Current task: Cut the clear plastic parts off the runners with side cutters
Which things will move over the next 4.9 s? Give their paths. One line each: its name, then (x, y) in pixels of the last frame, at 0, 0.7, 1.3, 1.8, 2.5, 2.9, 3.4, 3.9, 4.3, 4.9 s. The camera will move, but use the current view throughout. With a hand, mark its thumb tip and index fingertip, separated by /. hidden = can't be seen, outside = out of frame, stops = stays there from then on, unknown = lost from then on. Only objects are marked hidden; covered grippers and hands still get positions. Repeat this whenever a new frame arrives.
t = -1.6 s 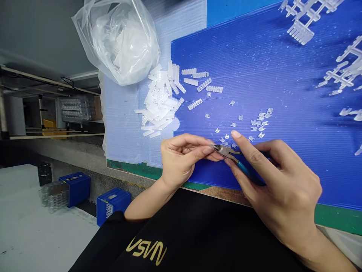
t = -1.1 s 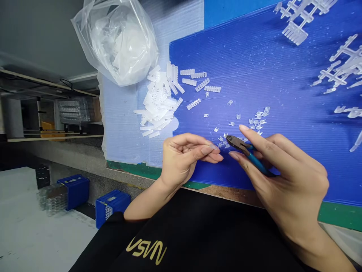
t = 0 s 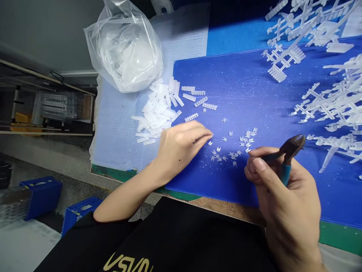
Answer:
side cutters with teal handles: (287, 157) (291, 159) (298, 161) outside outside hidden hidden outside (343, 262) (279, 237)
small clear plastic clip: (212, 135) (211, 122) hidden hidden hidden hidden hidden hidden hidden hidden
clear plastic runner with long stem: hidden hidden hidden hidden hidden (310, 161) (310, 161) (327, 169) (278, 238) (204, 202)
left hand: (208, 133)/(211, 135) (207, 121)/(211, 121) (223, 129)/(230, 124) (254, 145)/(266, 139) (258, 183)/(268, 166) (265, 170)/(272, 158) (263, 164)/(266, 153) (320, 171)/(310, 163) (290, 246)/(261, 218) (180, 178)/(231, 178)
right hand: (253, 162)/(248, 153) (254, 163)/(250, 155) (261, 161)/(254, 155) outside outside unknown

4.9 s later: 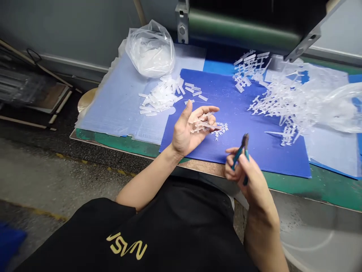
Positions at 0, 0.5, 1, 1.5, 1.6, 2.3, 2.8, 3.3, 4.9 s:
side cutters with teal handles: (243, 153) (203, 154) (203, 141) (202, 132) (202, 132) (202, 131) (203, 131) (207, 130) (206, 130)
clear plastic runner with long stem: (204, 125) (197, 128) (198, 112) (199, 108) (198, 107) (200, 112) (203, 110) stops
left hand: (195, 99)/(220, 109) (181, 95)/(215, 123) (182, 75)/(217, 106) (188, 79)/(214, 104) (189, 79)/(214, 104) (188, 85)/(218, 113) (206, 91)/(219, 109) (195, 84)/(218, 108) (204, 89)/(217, 109)
right hand: (238, 153)/(228, 151) (203, 163)/(192, 156) (201, 150)/(189, 146) (201, 137)/(192, 138) (201, 137)/(191, 137) (200, 135)/(190, 137) (203, 134)/(204, 145) (206, 134)/(195, 134) (206, 133)/(197, 137)

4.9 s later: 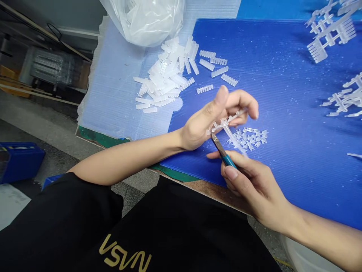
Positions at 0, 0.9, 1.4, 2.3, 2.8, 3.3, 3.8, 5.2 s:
side cutters with teal handles: (224, 155) (340, 117) (260, 132) (232, 149) (233, 151) (233, 154) (233, 149) (242, 145)
clear plastic runner with long stem: (225, 123) (237, 120) (206, 89) (211, 112) (218, 118) (221, 123) (221, 123) (226, 122)
left hand: (230, 78)/(254, 119) (216, 67)/(243, 79) (184, 17)/(241, 72) (177, 58)/(251, 111) (170, 61)/(253, 128) (165, 72)/(251, 139) (180, 69)/(250, 134) (207, 75)/(262, 130)
right hand: (223, 167)/(208, 163) (270, 119)/(280, 115) (237, 145)/(236, 143) (223, 152)/(215, 159) (224, 159)/(224, 171) (222, 165)/(227, 178) (228, 155)/(230, 174) (237, 150)/(240, 171)

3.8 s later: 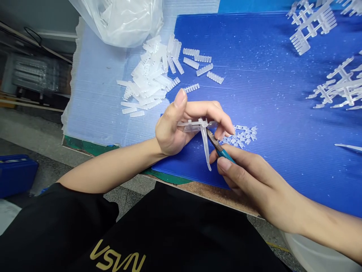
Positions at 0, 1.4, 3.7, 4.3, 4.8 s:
side cutters with teal handles: (220, 150) (228, 145) hidden hidden hidden
clear plastic runner with long stem: hidden hidden outside (339, 47) (220, 124)
left hand: (149, 72)/(233, 134) (181, 76)/(246, 129) (323, 96)/(317, 82) (301, 74)/(343, 25) unknown
right hand: (214, 156)/(219, 175) (222, 151)/(227, 172) unknown

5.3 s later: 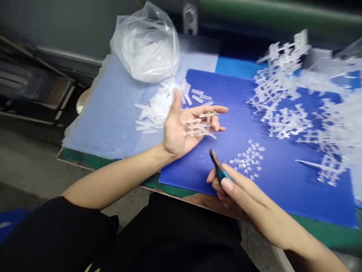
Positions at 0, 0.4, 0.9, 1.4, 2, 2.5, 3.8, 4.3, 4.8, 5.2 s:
side cutters with teal handles: (219, 169) (207, 171) (207, 171) (207, 167) (213, 163) (208, 162) (212, 160) (250, 136) (280, 141) (231, 159)
clear plastic runner with long stem: (200, 125) (209, 141) (207, 144) (207, 144) (205, 129) (206, 137) (209, 139) (214, 130) (231, 127) (210, 137)
left hand: (178, 80)/(224, 110) (209, 110)/(237, 134) (216, 111)/(237, 142) (221, 115)/(235, 142) (195, 94)/(230, 121) (202, 97)/(236, 139) (213, 110)/(235, 140) (219, 138)/(217, 127) (210, 102)/(225, 118) (221, 107)/(232, 136)
right hand: (224, 176)/(211, 176) (207, 180)/(196, 168) (210, 185)/(198, 170) (207, 170)/(210, 188) (210, 171)/(197, 161) (206, 171)/(197, 173) (213, 164)/(213, 180) (232, 140)/(235, 131) (245, 134)/(245, 138) (222, 152)/(215, 152)

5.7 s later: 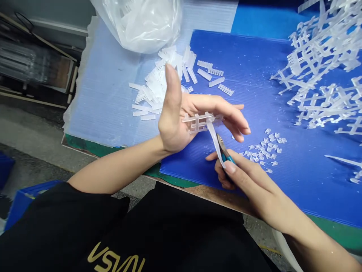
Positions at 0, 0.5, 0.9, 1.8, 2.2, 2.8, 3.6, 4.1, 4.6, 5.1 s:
side cutters with teal handles: (226, 154) (227, 157) (226, 160) (235, 149) (234, 152) (239, 142) hidden hidden hidden (353, 269)
clear plastic runner with long stem: (204, 122) (214, 133) (225, 137) (223, 128) (223, 131) (224, 124) hidden hidden hidden hidden
small clear plastic clip: hidden hidden hidden hidden hidden (221, 141) (217, 147) (244, 153) outside (267, 248)
left hand: (158, 39)/(251, 129) (241, 53)/(260, 104) (242, 80)/(244, 163) (243, 90)/(264, 115) (241, 98)/(259, 132) (234, 85)/(258, 110) (211, 146)/(217, 142) (240, 149)/(239, 149) (337, 258)/(314, 232) (265, 239)/(268, 236)
right hand: (223, 162)/(208, 162) (225, 169)/(210, 151) (222, 170)/(221, 184) (236, 154)/(230, 173) (236, 156)/(233, 182) (234, 147)/(234, 162) unknown

